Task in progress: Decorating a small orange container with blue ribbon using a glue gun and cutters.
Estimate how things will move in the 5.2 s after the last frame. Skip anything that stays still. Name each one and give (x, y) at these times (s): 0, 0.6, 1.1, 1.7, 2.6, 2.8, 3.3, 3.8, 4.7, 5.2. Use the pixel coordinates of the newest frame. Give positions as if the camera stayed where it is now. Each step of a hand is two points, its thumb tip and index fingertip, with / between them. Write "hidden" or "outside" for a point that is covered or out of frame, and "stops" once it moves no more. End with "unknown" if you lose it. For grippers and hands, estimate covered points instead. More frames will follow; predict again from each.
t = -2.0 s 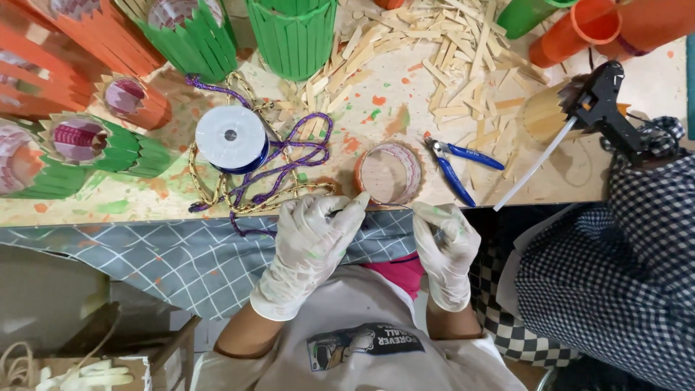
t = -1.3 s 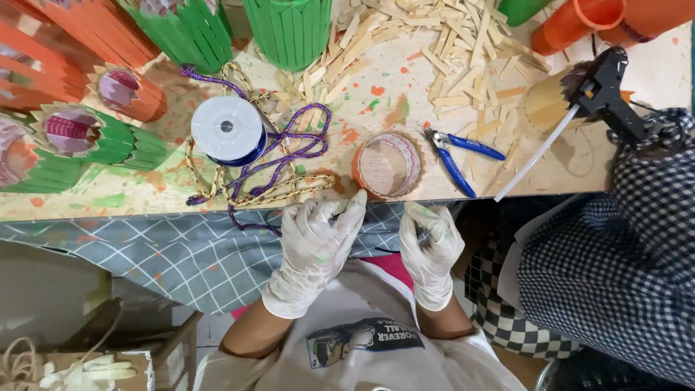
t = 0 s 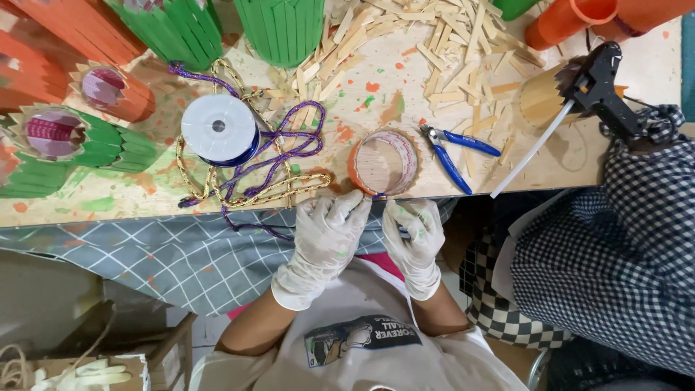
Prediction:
thin blue ribbon piece: (379, 197) (391, 198) (396, 195) (397, 194) (394, 196) (393, 196) (385, 196) stops
left hand: (360, 205)/(369, 195) (356, 194)/(385, 187) (360, 194)/(383, 187) (367, 195)/(376, 185) (366, 199)/(383, 193) (368, 199)/(381, 197) (374, 216)/(376, 200) (373, 215)/(379, 195) (360, 209)/(370, 199) (363, 204)/(372, 195)
right hand: (389, 204)/(390, 211) (395, 202)/(398, 203) (406, 194)/(412, 195) (408, 192)/(406, 203) (401, 197)/(404, 195) (398, 198)/(400, 194) (402, 194)/(395, 197) (403, 195)/(394, 193) (397, 197)/(394, 193) (403, 196)/(405, 198)

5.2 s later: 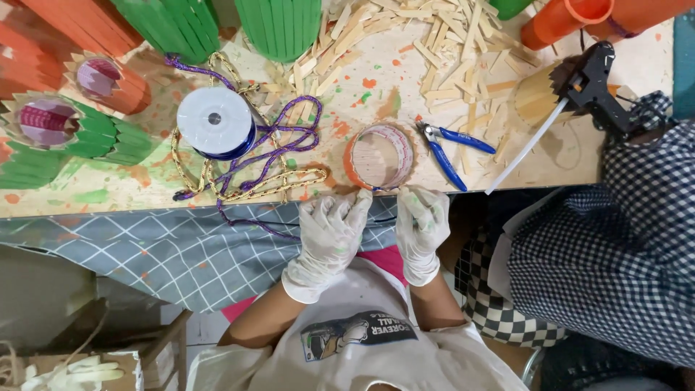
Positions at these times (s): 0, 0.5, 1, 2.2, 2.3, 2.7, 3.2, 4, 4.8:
small orange container: (378, 159) (381, 157) (381, 155) (375, 159) (378, 158) (385, 147) (381, 146) stops
thin blue ribbon piece: (383, 190) (387, 187) (388, 186) (390, 187) (390, 186) (384, 179) (377, 177) (381, 181) (383, 183)
left hand: (360, 198)/(369, 189) (360, 196)/(369, 189) (364, 190)/(369, 188) (374, 196)/(372, 191) (376, 192)/(375, 187) (375, 178)/(375, 172) (376, 188)/(374, 177) (373, 181)/(374, 174) (381, 192)/(379, 188)
right hand: (400, 191)/(401, 193) (415, 183)/(421, 182) (418, 176)/(417, 176) (410, 185)/(413, 184) (409, 186)/(412, 184) (404, 183)/(400, 178) (398, 179)/(397, 183) (393, 183)/(390, 180) (382, 190)/(394, 170)

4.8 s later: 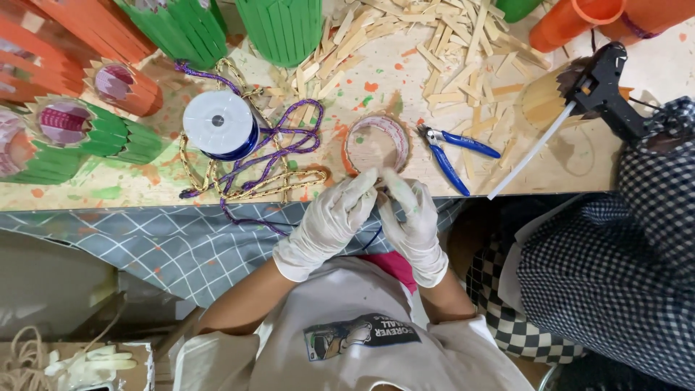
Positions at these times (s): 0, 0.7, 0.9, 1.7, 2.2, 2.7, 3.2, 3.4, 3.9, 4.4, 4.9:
thin blue ribbon piece: (380, 186) (397, 188) (406, 185) (407, 169) (407, 169) (405, 173) (392, 180) (390, 179) (390, 177) (393, 181) (373, 182)
left hand: (378, 194)/(375, 190) (367, 183)/(399, 175) (369, 182)/(397, 175) (373, 185)/(393, 177) (375, 189)/(390, 178) (373, 190)/(392, 178) (366, 194)/(380, 177) (372, 196)/(383, 183) (378, 195)/(386, 182) (370, 197)/(380, 180) (370, 186)/(370, 177)
right hand: (379, 192)/(389, 172) (395, 192)/(409, 184) (406, 191)/(426, 184) (423, 166)/(436, 165) (424, 161)/(433, 162) (415, 178)/(425, 181) (410, 181)/(404, 184) (412, 183)/(396, 183) (408, 184)/(394, 184) (411, 182)/(416, 178) (394, 183)/(399, 180)

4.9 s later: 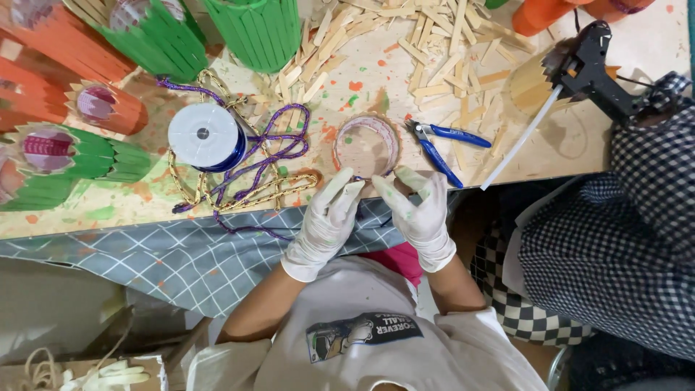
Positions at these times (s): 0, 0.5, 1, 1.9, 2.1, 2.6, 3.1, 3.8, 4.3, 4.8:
thin blue ribbon piece: (364, 179) (365, 175) (367, 174) (371, 173) (372, 173) (364, 173) (358, 172) (356, 172) (379, 175) (394, 168)
left hand: (361, 183)/(360, 175) (353, 191)/(360, 172) (352, 187)/(356, 174) (364, 183)/(363, 171) (361, 183)/(363, 172) (348, 188)/(350, 166) (350, 179)/(343, 166) (348, 172)/(337, 173) (349, 182)/(350, 173) (368, 180)/(353, 179)
right hand: (385, 178)/(389, 175) (379, 175)/(398, 164) (376, 175)/(403, 162) (381, 176)/(404, 164) (382, 176)/(403, 165) (382, 176)/(399, 167) (385, 176)/(396, 169) (383, 178)/(387, 175) (395, 184)/(400, 175) (406, 168)/(417, 162)

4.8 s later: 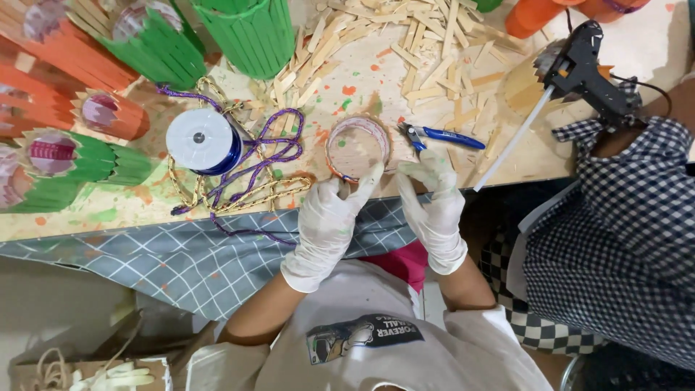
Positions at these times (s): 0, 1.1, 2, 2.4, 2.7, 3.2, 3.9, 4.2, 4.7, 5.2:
small orange container: (357, 150) (357, 149) (359, 147) (361, 146) (363, 141) (364, 140) stops
thin blue ribbon piece: (387, 171) (387, 162) (387, 162) (389, 165) (387, 163) (359, 168) (362, 166) (380, 172) (385, 171) (387, 171)
left hand: (363, 183)/(347, 181) (366, 183)/(340, 187) (369, 183)/(342, 190) (369, 176)/(343, 183) (362, 169)/(335, 171) (335, 161)/(315, 148) (350, 183)/(342, 162) (372, 184)/(359, 153) (381, 173)/(359, 150) (379, 172)/(359, 151)
right hand: (397, 170)/(408, 164) (401, 159)/(409, 148) (398, 153)/(394, 147) (402, 171)/(401, 165) (397, 166)/(400, 161) (401, 164)/(392, 156) (408, 166)/(379, 153) (376, 184)/(410, 151) (381, 184)/(421, 152) (395, 172)/(423, 149)

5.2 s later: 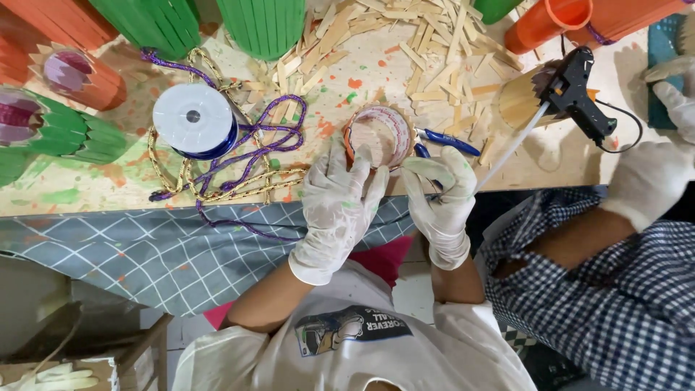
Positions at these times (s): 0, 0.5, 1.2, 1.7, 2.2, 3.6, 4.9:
small orange container: (378, 138) (378, 137) (385, 140) (388, 140) (386, 138) (390, 137) (397, 137)
thin blue ribbon piece: (394, 168) (394, 167) (397, 171) (402, 170) (399, 166) (410, 164) (416, 165)
left hand: (385, 169)/(366, 146) (385, 169)/(365, 146) (384, 171)/(367, 144) (383, 174)/(371, 140) (401, 172)/(368, 142) (406, 169)/(373, 141) (398, 172)/(375, 131)
right hand: (401, 170)/(434, 150) (399, 165)/(436, 147) (403, 179)/(446, 161) (411, 169)/(450, 153) (410, 168)/(445, 153) (416, 165)/(429, 163) (422, 168)/(473, 136)

